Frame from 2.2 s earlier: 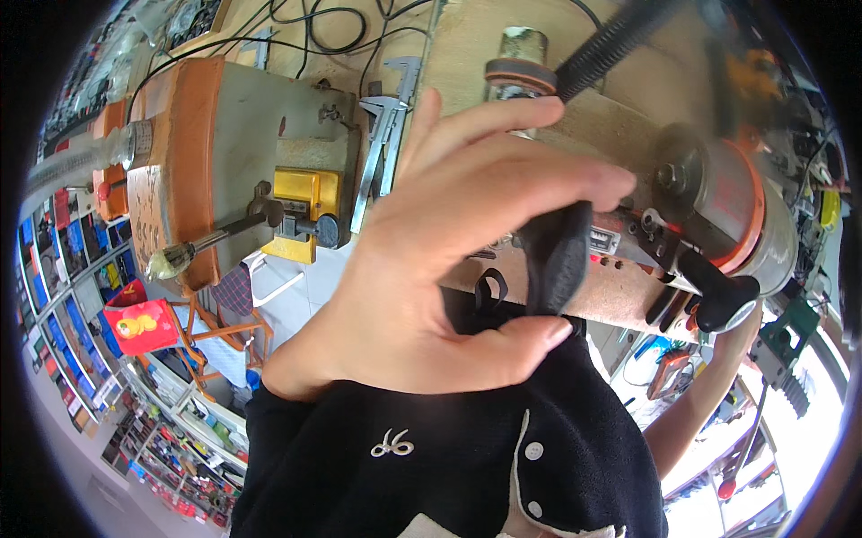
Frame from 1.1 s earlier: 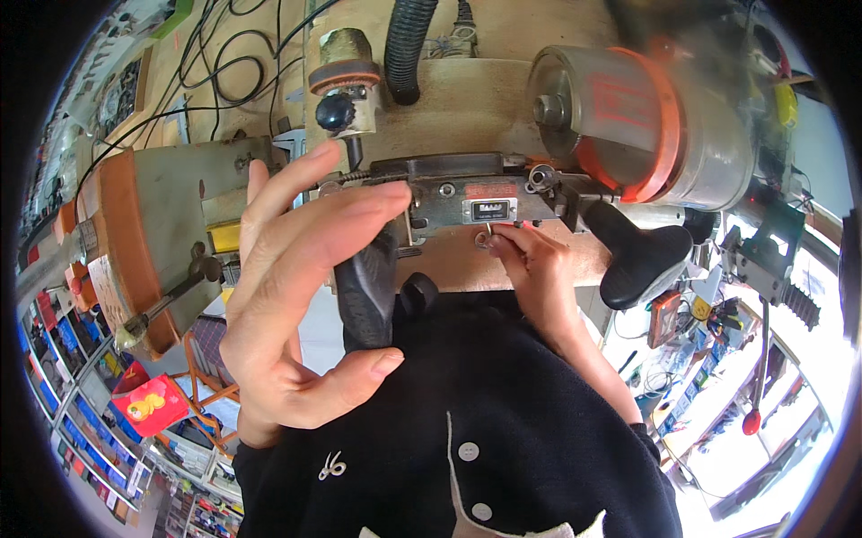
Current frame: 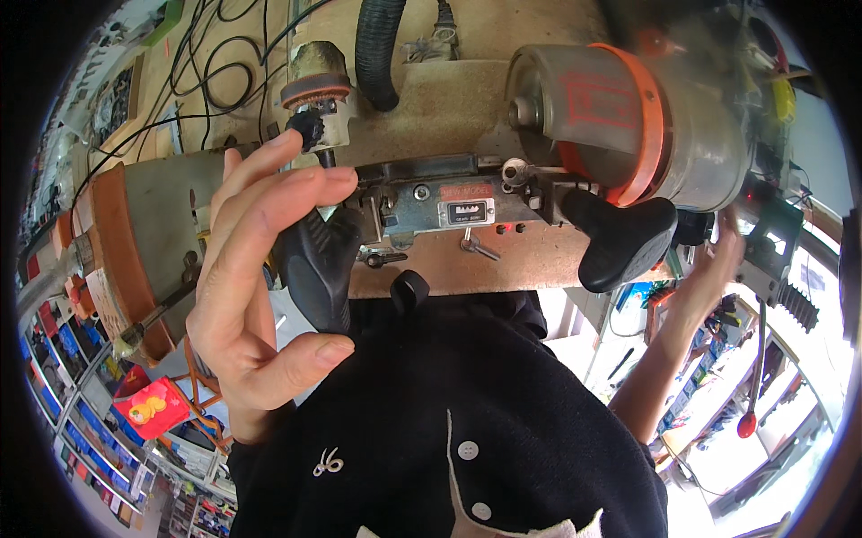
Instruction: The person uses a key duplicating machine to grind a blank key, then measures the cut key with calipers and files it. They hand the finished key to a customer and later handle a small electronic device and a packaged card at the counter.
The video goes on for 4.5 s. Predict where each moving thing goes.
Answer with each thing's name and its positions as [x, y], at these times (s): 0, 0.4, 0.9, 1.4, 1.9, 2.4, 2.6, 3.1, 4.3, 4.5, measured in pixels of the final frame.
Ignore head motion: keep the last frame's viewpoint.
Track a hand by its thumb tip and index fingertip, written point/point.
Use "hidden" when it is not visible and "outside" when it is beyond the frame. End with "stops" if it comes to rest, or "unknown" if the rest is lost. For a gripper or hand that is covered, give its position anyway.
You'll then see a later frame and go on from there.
key machine carriage with black clamp knobs: [455, 208] [456, 206] [452, 196] [401, 192] [338, 193] [345, 191] [340, 194] [336, 196] [327, 192] [319, 192]
left hand: [358, 359]/[306, 175] [366, 366]/[314, 181] [357, 359]/[273, 157] [375, 356]/[221, 125] [383, 356]/[210, 108] [379, 339]/[208, 118] [378, 358]/[200, 122] [379, 357]/[203, 121] [369, 358]/[197, 118] [368, 358]/[194, 115]
right hand: [727, 240]/[727, 224] [718, 201]/[688, 204] [720, 219]/[702, 187] [721, 241]/[709, 207] [724, 215]/[715, 205] [726, 240]/[711, 208] [726, 221]/[713, 204] [723, 205]/[708, 200] [725, 227]/[709, 211] [725, 214]/[707, 205]

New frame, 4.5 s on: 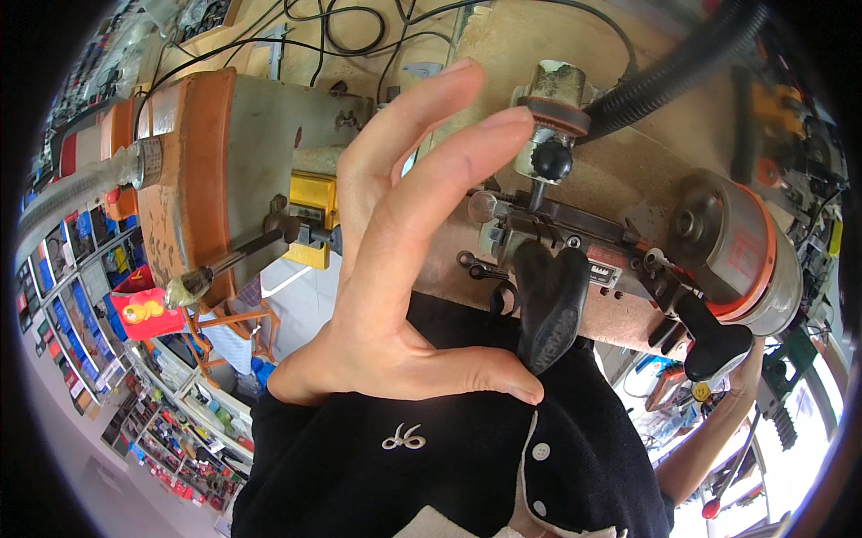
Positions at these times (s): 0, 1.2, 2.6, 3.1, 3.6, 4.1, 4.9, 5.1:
key machine carriage with black clamp knobs: [595, 269] [585, 265] [612, 257] [615, 254] [615, 251] [617, 246] [605, 252] [602, 247]
left hand: [519, 392]/[491, 96] [537, 378]/[514, 103] [495, 398]/[497, 224] [498, 396]/[503, 215] [497, 394]/[504, 212] [496, 398]/[518, 201] [499, 400]/[518, 212] [497, 403]/[529, 220]
right hand: [757, 326]/[746, 311] [755, 321]/[744, 311] [752, 314]/[736, 307] [751, 313]/[741, 305] [749, 342]/[745, 312] [748, 334]/[745, 317] [749, 344]/[746, 321] [756, 347]/[751, 321]

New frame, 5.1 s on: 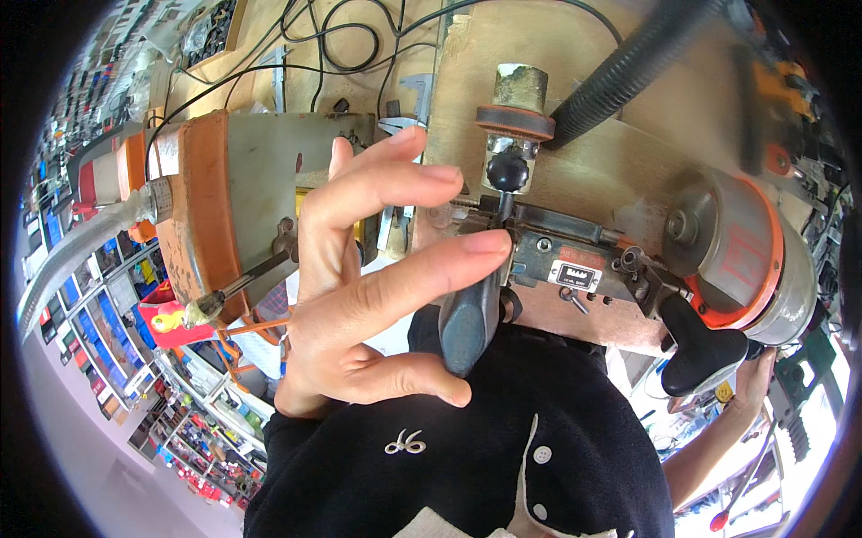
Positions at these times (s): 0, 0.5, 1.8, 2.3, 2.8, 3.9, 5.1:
key machine carriage with black clamp knobs: [566, 268] [577, 276] [591, 281] [596, 274] [594, 274] [590, 269] [583, 264]
left hand: [465, 418]/[478, 248] [448, 416]/[430, 286] [487, 402]/[482, 211] [456, 411]/[451, 215] [455, 422]/[466, 231] [443, 423]/[462, 232] [441, 417]/[439, 236]
right hand: [775, 350]/[771, 320] [735, 359]/[761, 348] [767, 354]/[773, 317] [779, 335]/[768, 309] [769, 328]/[764, 313] [762, 354]/[763, 314] [764, 357]/[759, 318]

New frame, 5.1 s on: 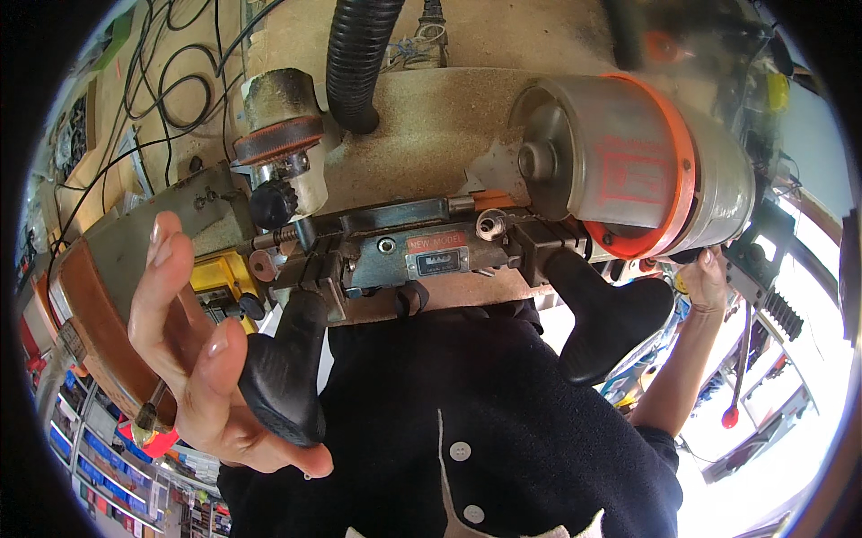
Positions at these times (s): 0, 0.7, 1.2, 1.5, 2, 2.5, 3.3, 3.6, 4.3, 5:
key machine carriage with black clamp knobs: [426, 256] [415, 250] [427, 284] [427, 274] [435, 276] stops
worn copper-toned original key: [265, 265] [265, 265] [265, 265] [265, 265] hidden hidden [318, 307] [266, 303] [452, 286] [557, 275]
shiny duplicate key blank: [493, 225] [493, 225] [493, 225] [493, 225] [485, 290] [481, 322] [341, 357] [412, 407] [533, 470] [563, 374]
left hand: [337, 468]/[225, 319] [330, 465]/[214, 316] [374, 444]/[337, 444] [385, 427]/[344, 424] [424, 376]/[423, 355] [415, 302]/[396, 290] [323, 318]/[311, 293] [268, 315]/[260, 298] [517, 447]/[530, 462] [543, 283]/[551, 278]
right hand: [712, 250]/[692, 212] [708, 210]/[687, 206] [483, 294]/[501, 273] [448, 253]/[478, 238] [534, 383]/[534, 332] [491, 343]/[500, 333] [360, 380]/[352, 369] [377, 368]/[374, 354] [526, 464]/[524, 451] [575, 371]/[561, 353]

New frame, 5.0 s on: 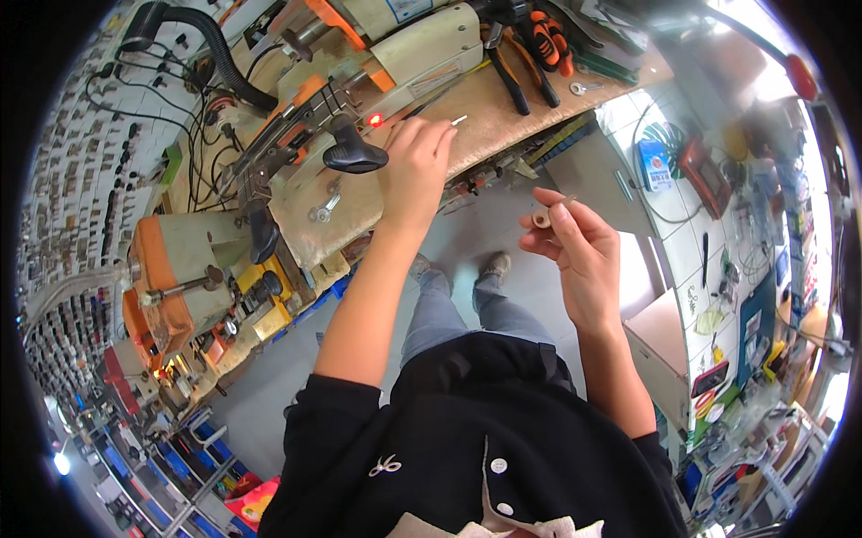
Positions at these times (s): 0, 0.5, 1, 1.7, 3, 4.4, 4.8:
shiny duplicate key blank: [545, 215] [514, 216] [458, 216] [452, 207] [615, 307] [538, 360] [549, 362]
orange and black combination pliers: [512, 61] [512, 61] [512, 61] [501, 45] [616, 314] [537, 375] [544, 377]
left hand: [451, 135]/[448, 124] [514, 222]/[523, 225] [444, 232]/[460, 228] [441, 229]/[446, 220] [608, 317]/[601, 318] [527, 368]/[515, 363] [542, 369]/[528, 365]
right hand: [559, 204]/[534, 199] [528, 217]/[512, 214] [532, 45]/[556, 40] [499, 77]/[518, 61] [585, 381]/[580, 364] [489, 423]/[493, 409] [500, 420]/[511, 402]

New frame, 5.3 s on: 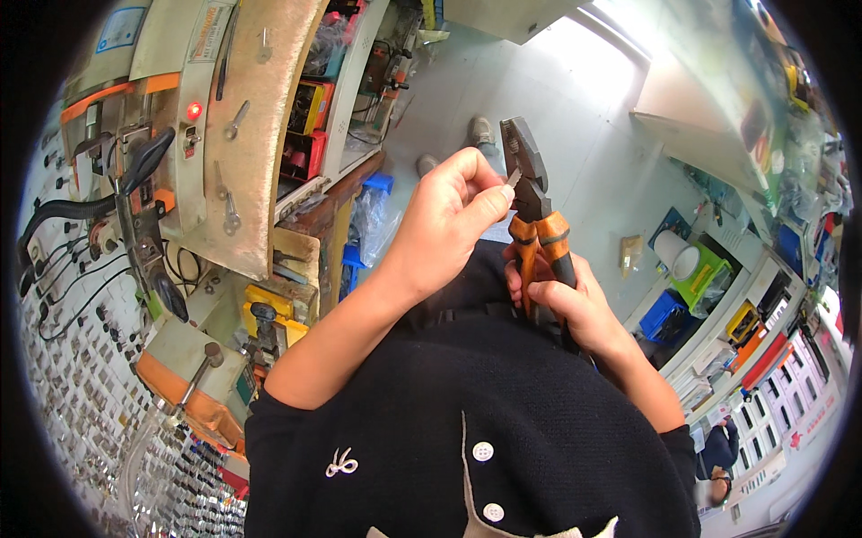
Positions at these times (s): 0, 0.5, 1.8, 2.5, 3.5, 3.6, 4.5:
shiny duplicate key blank: [513, 180] [516, 204] [606, 155] [601, 178] [382, 173] [376, 173] [350, 195]
orange and black combination pliers: [536, 215] [576, 154] [607, 202] [604, 210] [493, 12] outside hidden
left hand: [508, 190]/[497, 198] [491, 193]/[509, 204] [599, 176]/[598, 174] [592, 199]/[589, 202] [388, 181]/[400, 181] [375, 184]/[389, 181] [346, 213]/[348, 196]
right hand: [533, 288]/[510, 256] [518, 217]/[527, 169] [586, 282]/[571, 228] [582, 288]/[576, 230] [501, 111]/[502, 68] [479, 36]/outside outside

